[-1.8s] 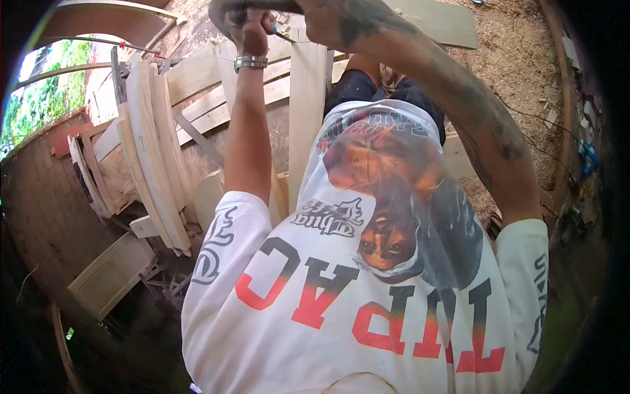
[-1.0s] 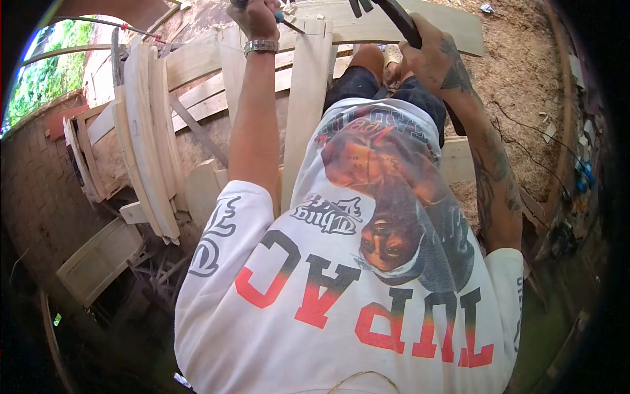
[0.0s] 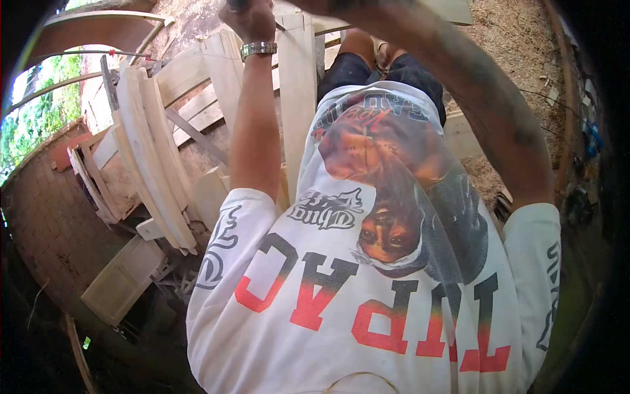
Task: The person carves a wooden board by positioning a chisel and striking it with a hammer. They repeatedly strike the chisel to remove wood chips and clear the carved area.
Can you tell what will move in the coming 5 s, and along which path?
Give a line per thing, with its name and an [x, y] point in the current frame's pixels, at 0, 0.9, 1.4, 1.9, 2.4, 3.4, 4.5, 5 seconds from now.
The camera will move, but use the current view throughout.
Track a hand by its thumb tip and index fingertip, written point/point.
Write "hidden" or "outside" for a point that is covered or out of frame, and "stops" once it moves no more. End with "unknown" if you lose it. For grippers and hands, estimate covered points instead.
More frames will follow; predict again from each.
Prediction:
claw hammer with dark handle: [356, 6] [367, 18] [350, 10] outside [386, 17] hidden [430, 76] [425, 76]

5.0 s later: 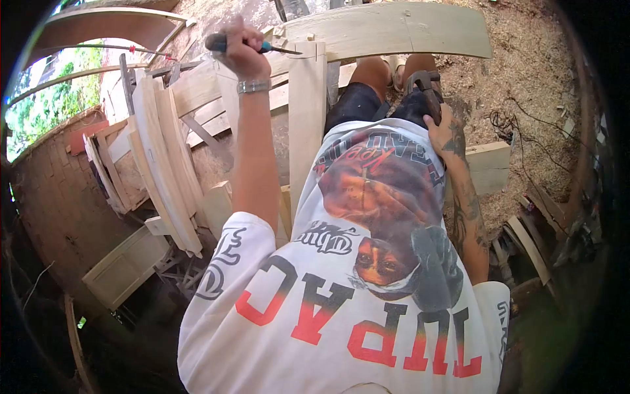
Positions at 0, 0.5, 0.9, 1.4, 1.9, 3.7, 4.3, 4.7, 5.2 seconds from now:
teal and black handled chisel: [255, 45] [258, 49] [259, 50] [258, 50] [257, 49] hidden [266, 49] stops
claw hammer with dark handle: [433, 108] [435, 109] [435, 109] [435, 109] [434, 109] hidden [409, 63] [424, 84] [407, 78]
left hand: [237, 18]/[241, 39] [250, 20]/[247, 42] [251, 21]/[247, 43] [249, 23]/[246, 44] [236, 22]/[242, 43] unknown

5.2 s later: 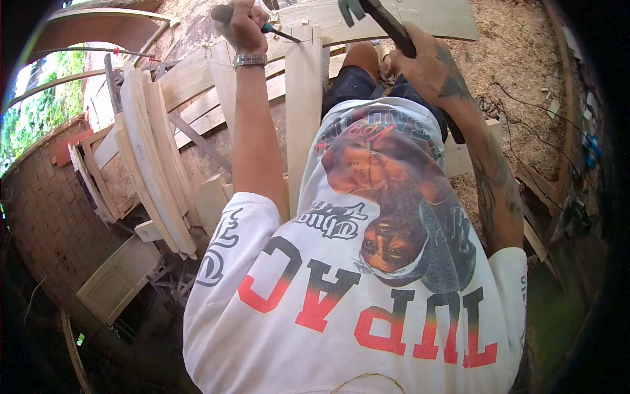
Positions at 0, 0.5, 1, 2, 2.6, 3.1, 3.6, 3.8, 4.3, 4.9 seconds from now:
teal and black handled chisel: [258, 25] [272, 25] [261, 21] [286, 23] [268, 27] [283, 23] [263, 25] [257, 29] [281, 25] [263, 25]
claw hammer with dark handle: [408, 47] [416, 37] [426, 24] hidden [413, 50] [394, 33] [367, 12] [411, 39] [412, 35] [414, 31]
left hand: outside/[243, 19] outside/[268, 13] outside/[247, 12] outside/[290, 9] [252, 0]/[254, 14] outside/[278, 5] [243, 1]/[247, 11] [240, 3]/[242, 19] outside/[281, 12] outside/[244, 17]
right hand: [395, 48]/[401, 39] outside [414, 3]/outside outside [411, 53]/[413, 42] outside [385, 29]/[383, 14] [405, 40]/[409, 26] outside [412, 32]/[416, 21]

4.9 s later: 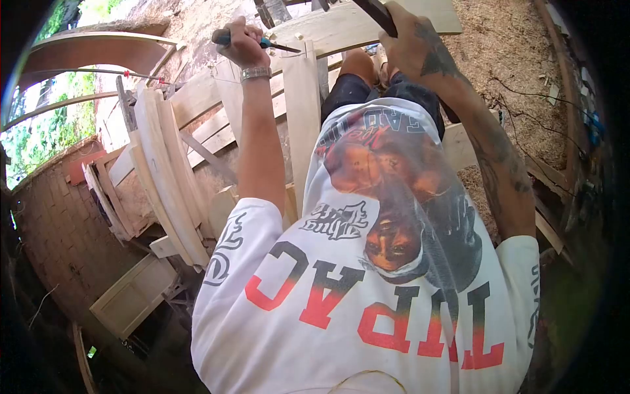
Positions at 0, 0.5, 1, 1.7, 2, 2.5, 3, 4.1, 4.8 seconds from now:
teal and black handled chisel: [257, 41] [258, 44] [259, 44] [275, 35] [250, 45] [266, 39] [269, 36] [270, 38] [283, 34]
claw hammer with dark handle: [390, 29] [372, 35] [357, 30] [222, 11] [364, 27] [396, 57] [380, 47] [398, 62] [401, 59]
left hand: [239, 18]/[240, 35] [244, 22]/[246, 37] [245, 21]/[245, 38] [279, 16]/[275, 27] [223, 28]/[228, 40] [251, 15]/[256, 28] [257, 10]/[262, 23] [255, 12]/[257, 29] [281, 10]/[280, 18]
right hand: [387, 29]/[391, 19] [372, 39]/[377, 29] [356, 30]/[359, 21] outside [371, 32]/[373, 23] [390, 59]/[396, 49] [371, 50]/[377, 38] [393, 63]/[397, 52] outside

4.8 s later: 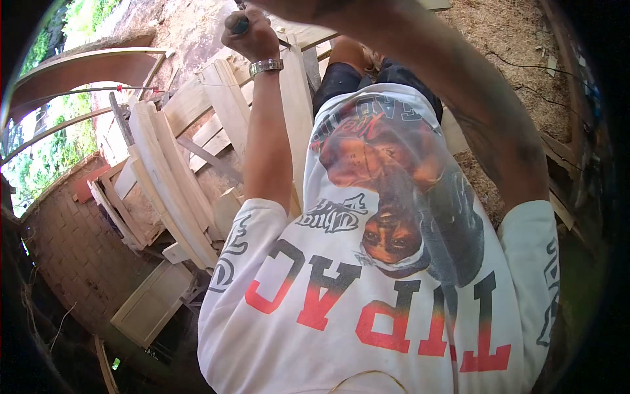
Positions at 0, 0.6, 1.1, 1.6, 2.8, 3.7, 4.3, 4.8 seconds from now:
teal and black handled chisel: [259, 33] [244, 38] [254, 34] [262, 29] [279, 11] [220, 55] [222, 51] [230, 48]
claw hammer with dark handle: [385, 42] [387, 40] [358, 20] [302, 11] hidden [439, 92] [406, 65] [153, 32]
left hand: [253, 8]/[254, 16] [220, 18]/[225, 32] [238, 9]/[239, 17] [260, 7]/[258, 5] outside/[283, 2] [197, 36]/[206, 52] [212, 30]/[217, 47] [229, 29]/[232, 37]
right hand: outside [381, 42]/[384, 26] [355, 23]/[355, 8] [327, 21]/[316, 1] outside [426, 100]/[434, 98] [394, 74]/[400, 67] [210, 21]/[203, 6]

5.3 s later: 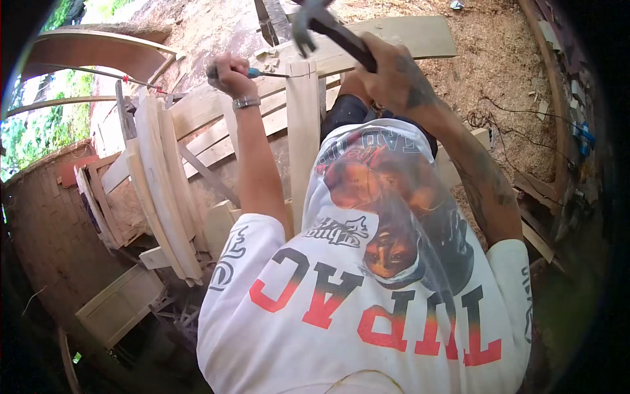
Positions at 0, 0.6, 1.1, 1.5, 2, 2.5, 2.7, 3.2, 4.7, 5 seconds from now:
teal and black handled chisel: [247, 72] [256, 66] [261, 66] [274, 68] [268, 69] [266, 65] [272, 73] [271, 67] [283, 64] [264, 68]
claw hammer with dark handle: [364, 57] [397, 84] [351, 53] [289, 56] [401, 75] [407, 87] [379, 70] [212, 19] hidden [362, 63]
left hand: [225, 52]/[228, 68] [245, 46]/[249, 60] [254, 43]/[254, 59] [253, 47]/[256, 45] [255, 46]/[258, 64] [255, 42]/[258, 59] [266, 53]/[270, 70] [265, 43]/[269, 57] [282, 39]/[282, 53] [244, 48]/[247, 63]
right hand: [361, 61]/[360, 51] [388, 86]/[394, 78] [340, 61]/[343, 47] [290, 54]/[288, 44] [395, 78]/[398, 70] [398, 90]/[402, 82] [373, 79]/[376, 67] [262, 15]/[265, 1] [297, 2]/outside [368, 76]/[371, 63]

